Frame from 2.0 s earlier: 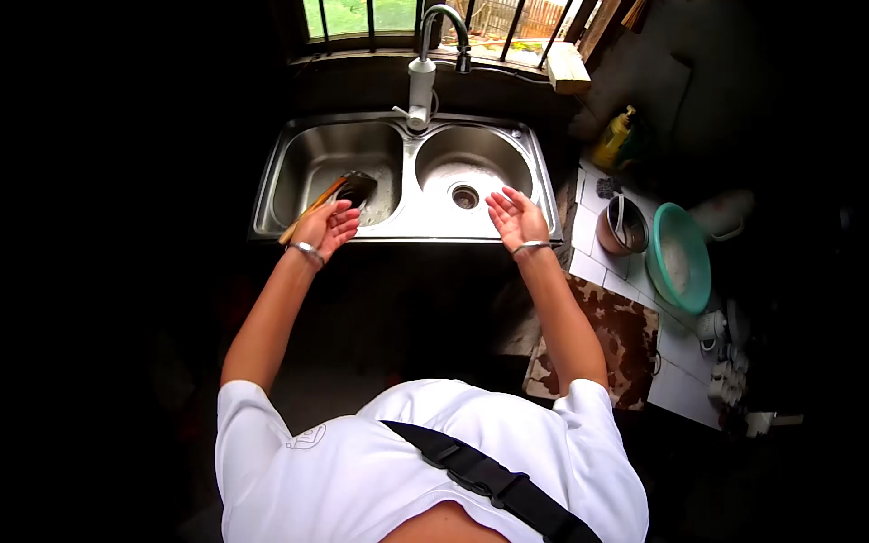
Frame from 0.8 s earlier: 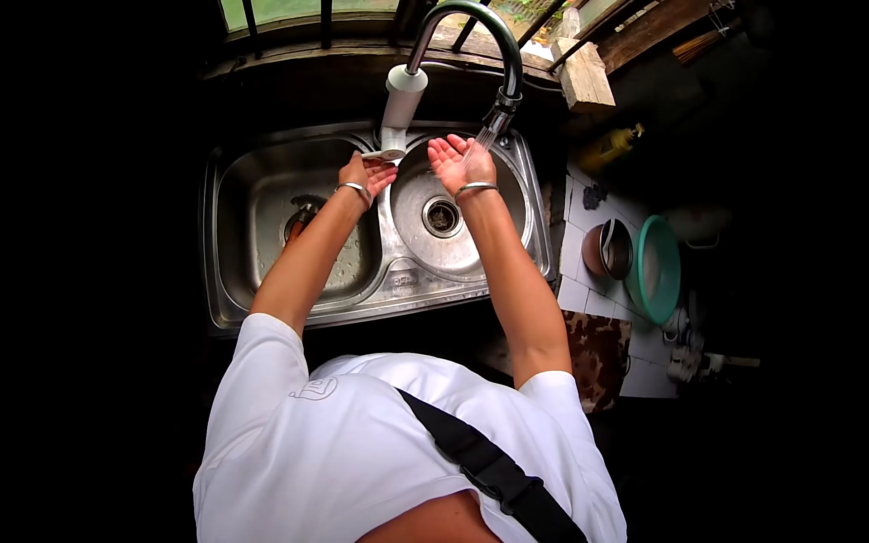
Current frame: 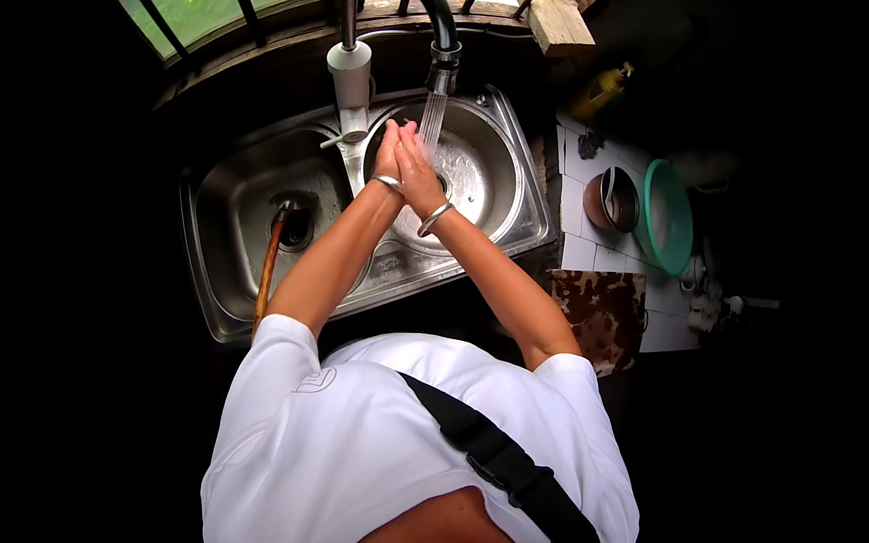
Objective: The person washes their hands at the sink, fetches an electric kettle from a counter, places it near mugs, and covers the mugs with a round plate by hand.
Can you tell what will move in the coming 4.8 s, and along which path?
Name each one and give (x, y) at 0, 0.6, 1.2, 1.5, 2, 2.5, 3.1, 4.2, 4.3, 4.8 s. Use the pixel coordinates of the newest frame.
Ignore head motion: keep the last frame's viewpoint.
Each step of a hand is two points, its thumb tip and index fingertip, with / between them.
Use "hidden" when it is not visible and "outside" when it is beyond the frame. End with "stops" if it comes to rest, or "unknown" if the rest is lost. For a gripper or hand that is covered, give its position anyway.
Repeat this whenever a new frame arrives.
left hand: (389, 123)/(422, 124) (329, 142)/(342, 147) (330, 135)/(331, 131) (328, 133)/(323, 132) (562, 393)/(559, 387) (590, 448)/(588, 447) (580, 422)/(579, 417) (586, 483)/(591, 477) (586, 486)/(588, 480) (599, 512)/(603, 508)
right hand: (403, 151)/(411, 129) (416, 141)/(409, 142) (482, 207)/(481, 197) (574, 339)/(568, 336) (484, 504)/(483, 504) (400, 539)/(393, 536) outside outside outside outside

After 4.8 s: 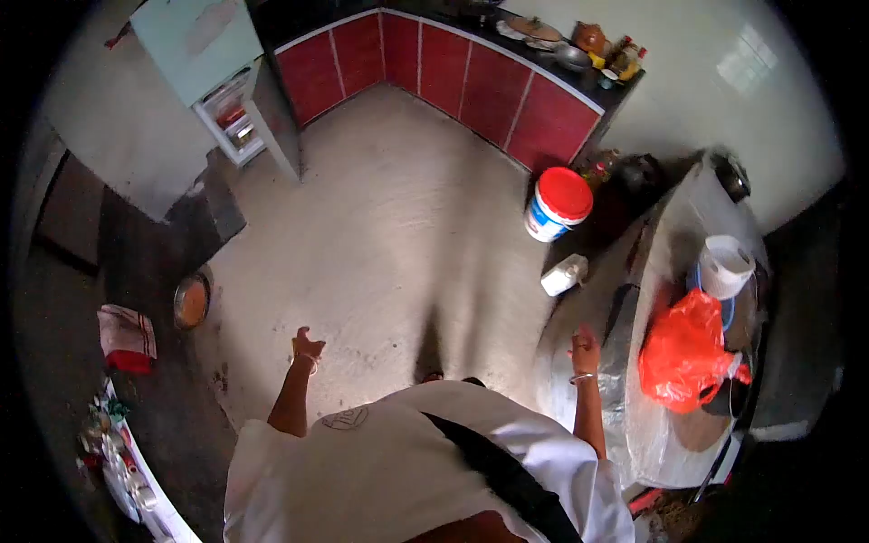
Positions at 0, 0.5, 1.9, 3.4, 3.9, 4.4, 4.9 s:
dark green electric kettle: outside outside outside outside outside outside (239, 58)
left hand: (323, 341)/(313, 334) (318, 363)/(314, 369) (296, 141)/(295, 144) (317, 69)/(319, 70) (326, 70)/(330, 72) (379, 108)/(384, 109) (376, 139)/(378, 139)
right hand: (578, 336)/(579, 329) (567, 326)/(564, 317) (414, 57)/(415, 60) outside outside outside (244, 33)/(246, 34)

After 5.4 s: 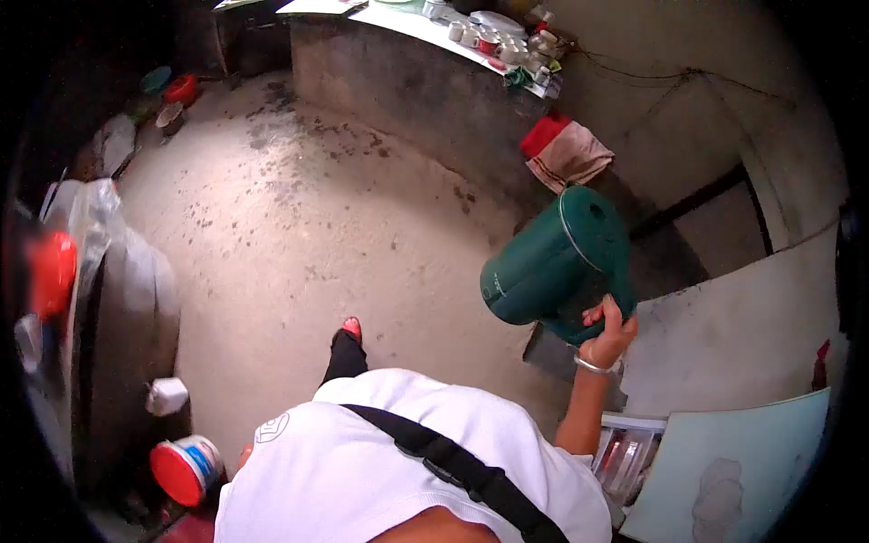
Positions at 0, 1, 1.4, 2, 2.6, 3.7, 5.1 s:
dark green electric kettle: (557, 262) (502, 42) (501, 25) stops
left hand: (264, 434)/(265, 440) (280, 147)/(279, 151) (340, 68)/(340, 70) (332, 91)/(332, 95) (349, 68)/(350, 71) stops
right hand: (610, 300)/(610, 300) (516, 26)/(517, 29) (511, 11)/(512, 14) (515, 13)/(516, 15) stops

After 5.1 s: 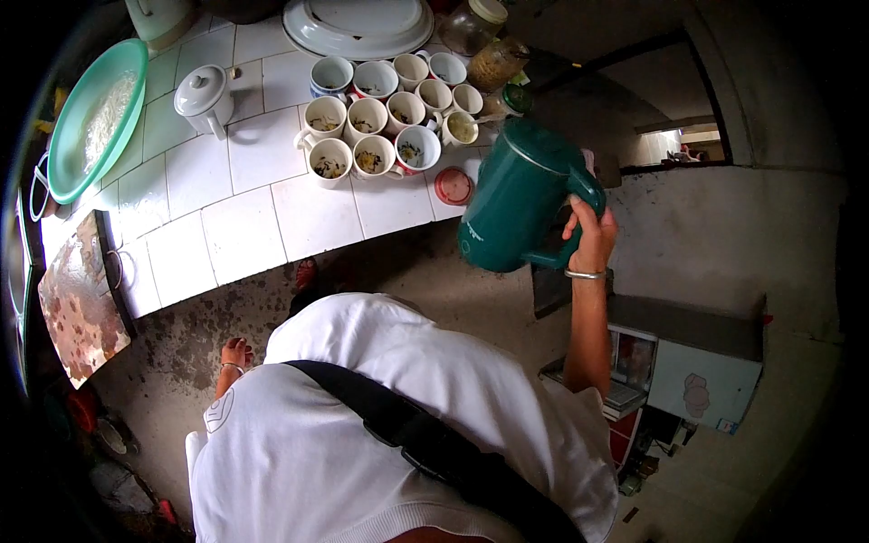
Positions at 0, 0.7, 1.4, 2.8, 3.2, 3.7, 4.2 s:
dark green electric kettle: (520, 195) (515, 161) (516, 167) (532, 152) (526, 129) (508, 125) (510, 130)
right hand: (578, 198)/(579, 200) (572, 134)/(579, 145) (566, 131)/(576, 144) (601, 132)/(603, 145) (599, 103)/(602, 115) (559, 78)/(570, 93) (555, 77)/(566, 92)

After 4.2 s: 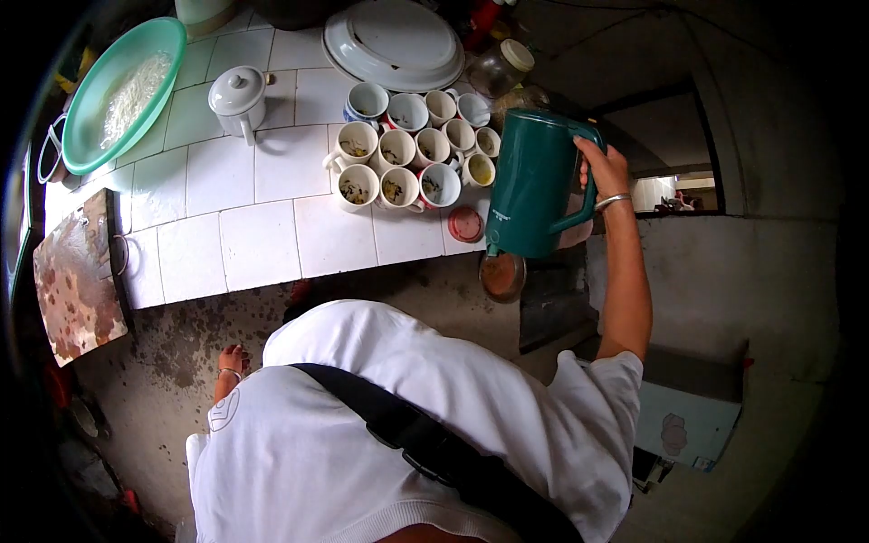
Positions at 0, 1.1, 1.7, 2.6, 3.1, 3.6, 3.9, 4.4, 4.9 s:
dark green electric kettle: (534, 183) (537, 188) (538, 183) (525, 207) (524, 216) (525, 215) (526, 214) (534, 207) (534, 176)
right hand: (580, 140)/(587, 154) (577, 137)/(586, 152) (589, 140)/(596, 156) (572, 162)/(579, 176) (564, 163)/(575, 179) (563, 161)/(573, 174) (564, 161)/(574, 176) (592, 170)/(598, 185) (596, 137)/(603, 151)

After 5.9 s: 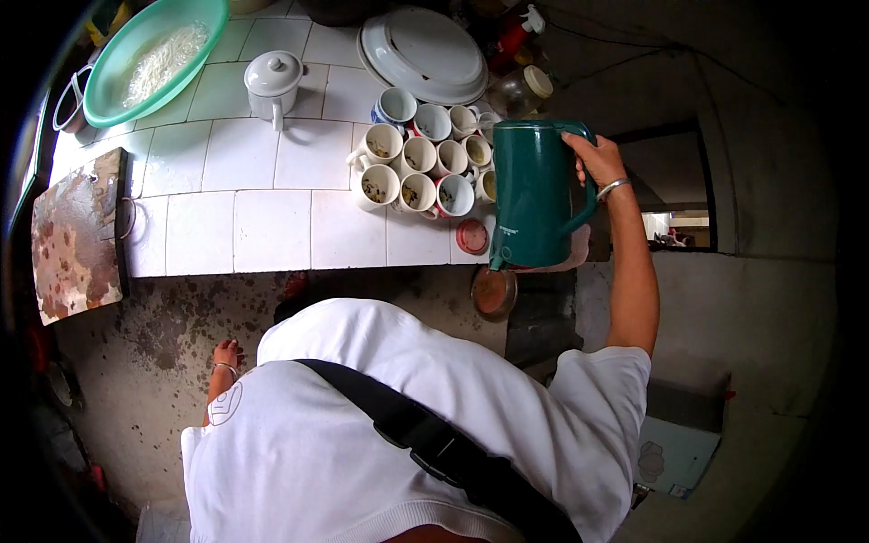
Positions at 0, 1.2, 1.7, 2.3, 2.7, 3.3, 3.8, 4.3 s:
dark green electric kettle: (534, 191) (540, 187) (541, 171) (508, 188) (514, 189) (515, 191) (515, 192) (522, 185)
right hand: (568, 136)/(580, 150) (592, 142)/(599, 158) (605, 135)/(608, 148) (536, 120)/(551, 136) (538, 121)/(553, 136) (538, 122)/(555, 136) (539, 121)/(556, 136) (574, 126)/(583, 144)

